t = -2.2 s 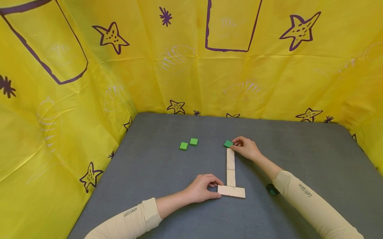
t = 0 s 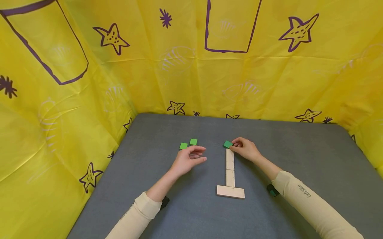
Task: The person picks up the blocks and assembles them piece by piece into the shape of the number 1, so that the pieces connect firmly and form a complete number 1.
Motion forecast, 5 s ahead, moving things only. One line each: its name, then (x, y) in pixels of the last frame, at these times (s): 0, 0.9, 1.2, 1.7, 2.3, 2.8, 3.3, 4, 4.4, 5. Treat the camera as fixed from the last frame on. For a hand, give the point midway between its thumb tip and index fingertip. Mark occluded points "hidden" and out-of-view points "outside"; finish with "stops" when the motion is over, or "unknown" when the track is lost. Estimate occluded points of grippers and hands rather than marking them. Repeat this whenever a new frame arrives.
light green square block: (183, 146) (183, 146) (183, 146) (183, 146) (184, 145) (183, 146) (183, 146) (185, 144) (188, 141) (199, 139)
left hand: (204, 155) (184, 137) (180, 137) (181, 140) (182, 145) (182, 146) (182, 146) (183, 144) (187, 142) (198, 139)

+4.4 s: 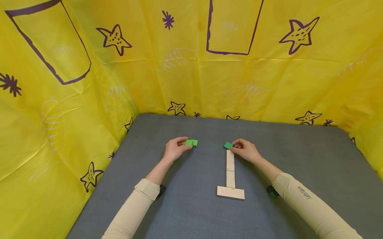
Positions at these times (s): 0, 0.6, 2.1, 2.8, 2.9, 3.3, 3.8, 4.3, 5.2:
light green square block: (189, 142) (200, 140) (219, 146) (221, 149) stops
left hand: (187, 143) (199, 140) (219, 146) (221, 149) (221, 149) (221, 149) (221, 148) (221, 148) (218, 144)

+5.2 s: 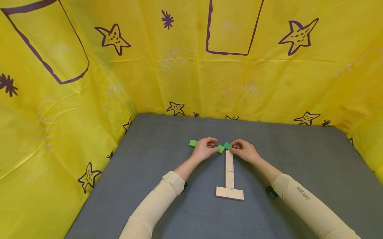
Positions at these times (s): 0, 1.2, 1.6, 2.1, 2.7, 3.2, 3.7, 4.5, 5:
left hand: (217, 145) (197, 138) (191, 138) (189, 142) (191, 144) (191, 144) (191, 144) (192, 145) (195, 146)

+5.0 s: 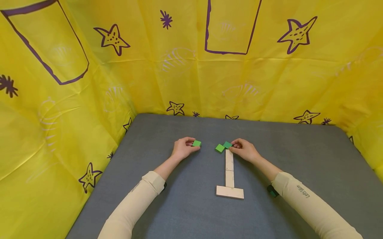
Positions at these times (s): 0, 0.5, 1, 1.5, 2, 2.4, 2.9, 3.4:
light green square block: (197, 143) (200, 145) (205, 148) (208, 149) (211, 151) stops
left hand: (195, 144) (199, 146) (204, 149) (208, 150) (210, 152) stops

